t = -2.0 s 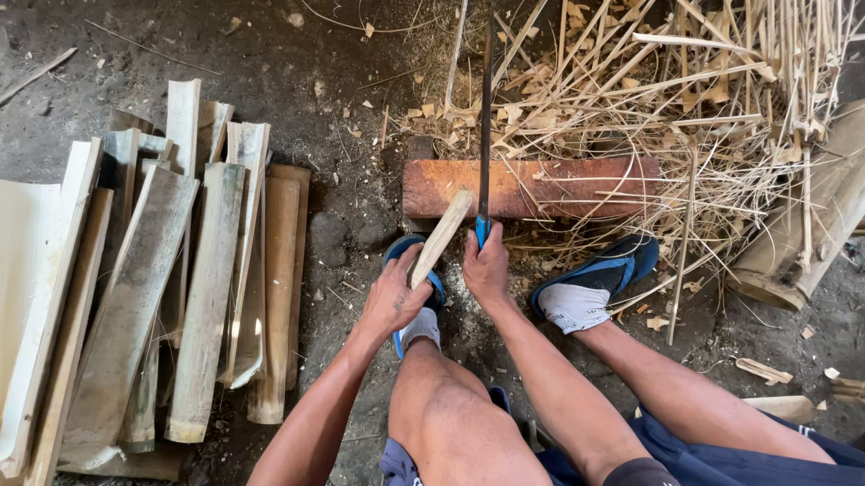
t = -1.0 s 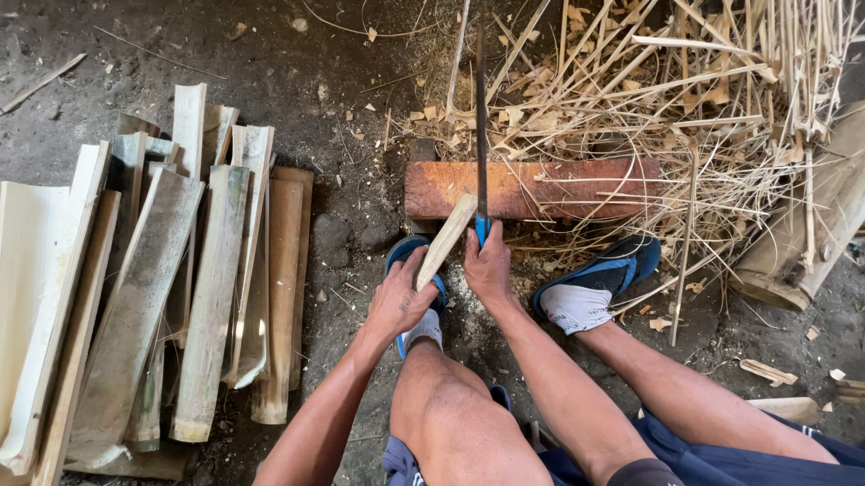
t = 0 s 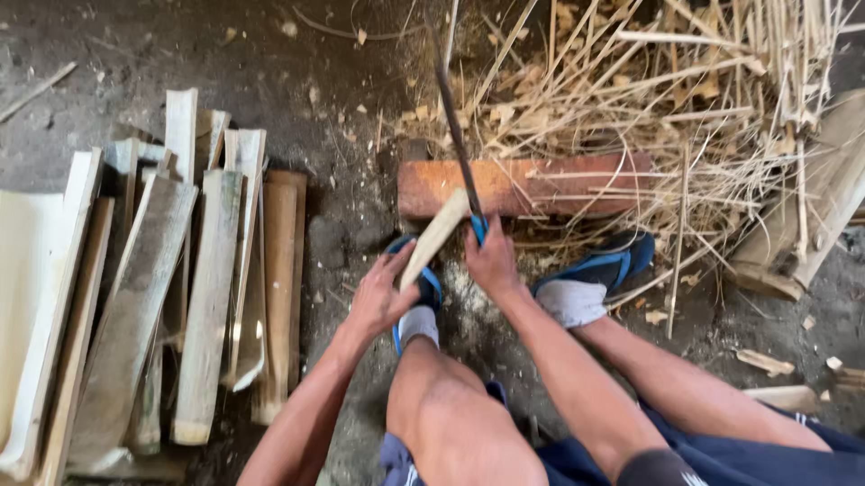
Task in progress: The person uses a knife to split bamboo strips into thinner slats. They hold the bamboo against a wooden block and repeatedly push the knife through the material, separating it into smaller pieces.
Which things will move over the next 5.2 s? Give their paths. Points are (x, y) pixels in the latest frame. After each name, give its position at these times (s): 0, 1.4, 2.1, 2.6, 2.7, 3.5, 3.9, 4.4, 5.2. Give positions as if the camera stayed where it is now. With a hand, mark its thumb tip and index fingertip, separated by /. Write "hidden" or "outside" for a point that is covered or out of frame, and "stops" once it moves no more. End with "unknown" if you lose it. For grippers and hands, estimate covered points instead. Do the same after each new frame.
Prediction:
machete with blue handle: (458, 142) (477, 196) (423, 171) (421, 150) (422, 127) (479, 129) (460, 187) (439, 252) (439, 252)
tan split bamboo slat: (418, 263) (404, 253) (403, 255) (404, 255) (405, 255) (429, 227) (570, 197) outside (717, 464)
left hand: (409, 291)/(405, 246) (401, 274)/(396, 232) (402, 274)/(399, 245) (404, 274)/(401, 244) (404, 274)/(400, 246) (435, 284)/(417, 209) (628, 238)/(622, 172) outside outside
right hand: (468, 228)/(479, 223) (473, 255)/(482, 255) (436, 229)/(449, 213) (439, 229)/(452, 218) (442, 225)/(454, 213) (471, 277)/(473, 258) (520, 383)/(608, 320) outside (672, 479)/outside

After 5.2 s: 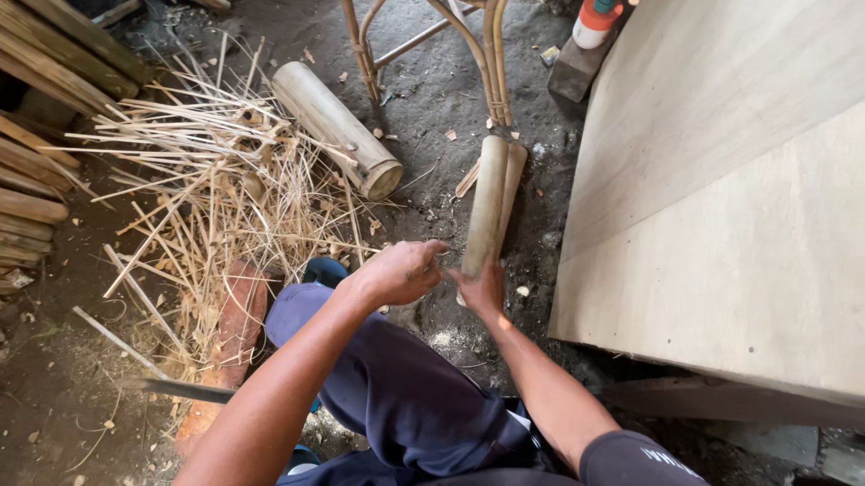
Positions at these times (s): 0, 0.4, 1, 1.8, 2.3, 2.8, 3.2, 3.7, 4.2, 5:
machete with blue handle: (216, 394) (216, 394) (216, 394) (216, 394) (216, 394) (169, 358) (175, 352) outside outside outside
tan split bamboo slat: (484, 216) (396, 185) stops
left hand: (437, 273)/(445, 244) (430, 260)/(434, 227) (71, 412)/(77, 375) outside outside outside outside outside (21, 468)/outside (13, 473)/outside
right hand: (448, 272)/(489, 249) (436, 233)/(437, 216) (84, 392)/(79, 367) outside outside (191, 406)/(194, 383) (222, 383)/(219, 363) outside outside outside

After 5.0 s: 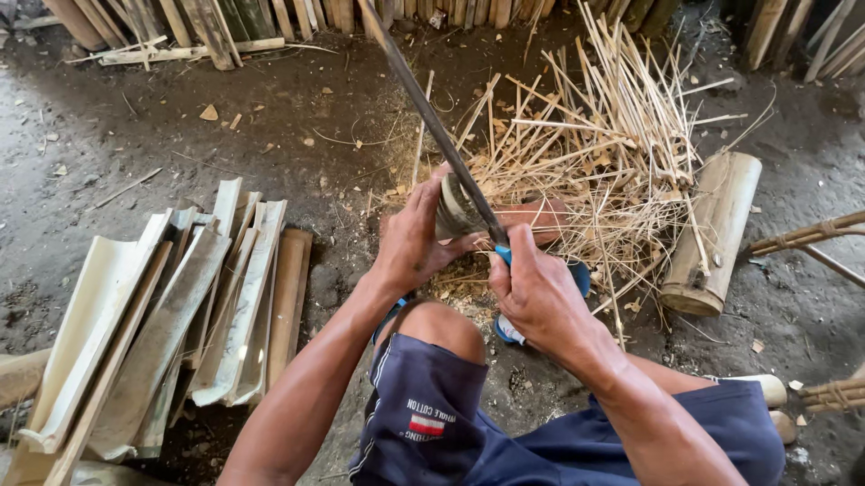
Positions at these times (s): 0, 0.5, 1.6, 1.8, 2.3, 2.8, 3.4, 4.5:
machete with blue handle: (443, 142) (446, 147) (436, 165) (438, 163) (416, 144) (434, 159) (442, 209) (435, 176)
gray-green split bamboo slat: (456, 211) (457, 214) (448, 209) (451, 208) (446, 167) (460, 152) (402, 104) (417, 88)
left hand: (475, 242)/(444, 169) (475, 242)/(447, 169) (416, 68)/(413, 94) (395, 61)/(384, 99) (363, 67)/(368, 97) (386, 105)/(389, 113) (354, 132)/(361, 114) (396, 88)/(375, 44)
right hand: (494, 257)/(511, 246) (496, 264)/(511, 250) (487, 234)/(505, 223) (501, 245)/(521, 244) (500, 242)/(512, 232) (502, 241)/(513, 237) (448, 263)/(461, 260) (445, 232)/(452, 228)

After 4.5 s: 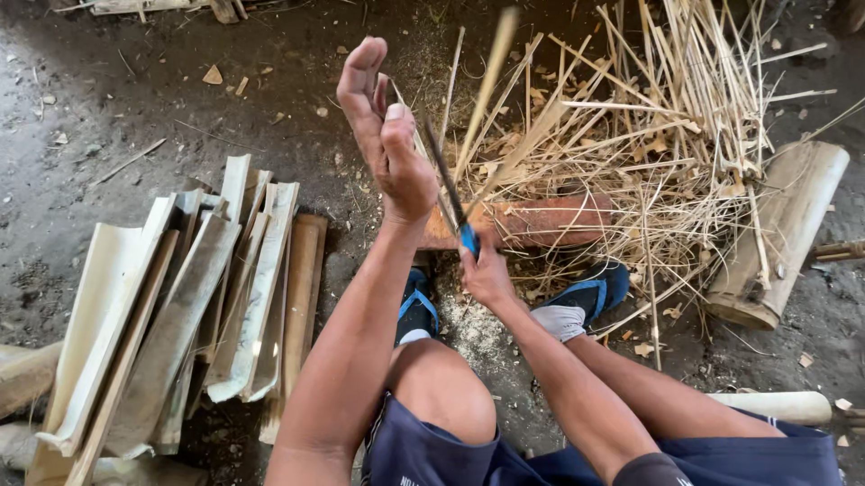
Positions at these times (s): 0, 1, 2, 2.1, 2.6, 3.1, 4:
machete with blue handle: (450, 192) (450, 211) (459, 214) (465, 227) (484, 256) (433, 221) (485, 248)
gray-green split bamboo slat: (422, 155) hidden (395, 158) (388, 165) (391, 242) (407, 266) (391, 257)
left hand: (398, 114)/(368, 55) (405, 108)/(380, 52) (360, 109)/(329, 62) (331, 111)/(317, 87) (341, 189)/(332, 167) (389, 248)/(395, 220) (345, 230)/(360, 207)
right hand: (462, 248)/(470, 242) (465, 251)/(475, 246) (473, 266)/(485, 268) (481, 285)/(491, 284) (497, 318)/(510, 313) (476, 335)/(487, 320) (491, 295)/(501, 293)

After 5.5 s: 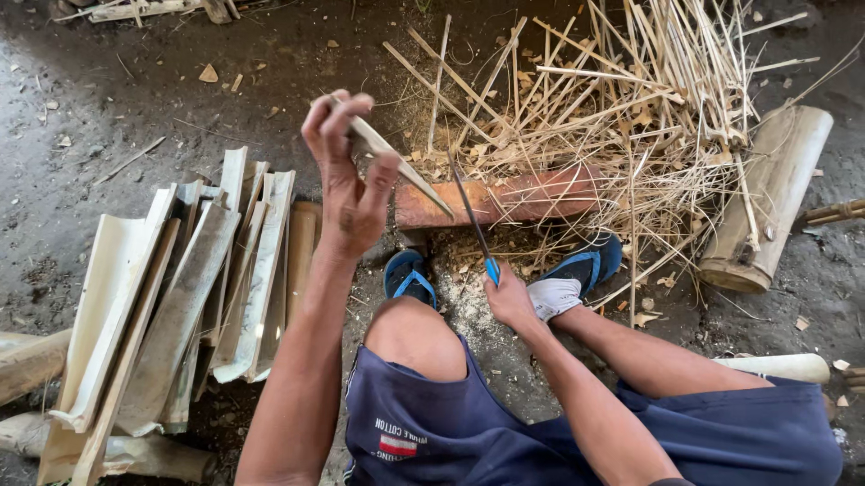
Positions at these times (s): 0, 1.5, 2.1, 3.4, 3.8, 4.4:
machete with blue handle: (473, 220) (434, 156) (443, 174) (490, 221) (558, 234) (544, 220)
gray-green split bamboo slat: (395, 161) (414, 171) (405, 161) (436, 180) (409, 175) (404, 176)
left hand: (387, 150)/(360, 112) (424, 150)/(379, 138) (392, 139)/(352, 132) (438, 193)/(433, 175) (430, 182)/(429, 178) (385, 157)/(382, 129)
right hand: (485, 276)/(496, 275) (452, 253)/(464, 249) (462, 254)/(472, 253) (498, 274)/(509, 274) (544, 285)/(552, 283) (533, 274)/(541, 271)

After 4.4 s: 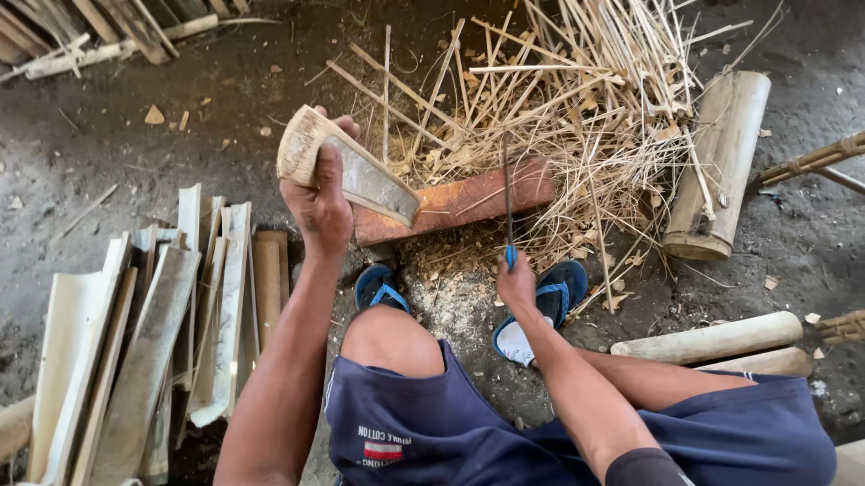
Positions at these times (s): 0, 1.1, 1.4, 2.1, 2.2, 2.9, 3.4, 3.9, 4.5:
machete with blue handle: (508, 205) (439, 203) (388, 185) (448, 211) (441, 211) (414, 181) (438, 211) (393, 159) (448, 215)
gray-green split bamboo slat: (354, 173) (337, 184) (340, 179) (333, 166) (335, 161) (344, 153) (364, 150) (345, 146) (334, 111)
left hand: (331, 156)/(325, 128) (289, 168)/(313, 153) (305, 169)/(331, 155) (332, 161)/(310, 121) (363, 158)/(293, 112) (394, 161)/(331, 124) (392, 138)/(325, 111) (343, 116)/(276, 118) (338, 129)/(330, 105)
right hand: (503, 259)/(511, 255) (452, 250)/(459, 244) (435, 260)/(443, 249) (465, 260)/(473, 258) (456, 258)/(465, 255) (435, 247)/(445, 244) (457, 263)/(467, 260) (416, 226)/(423, 216) (468, 279)/(477, 274)

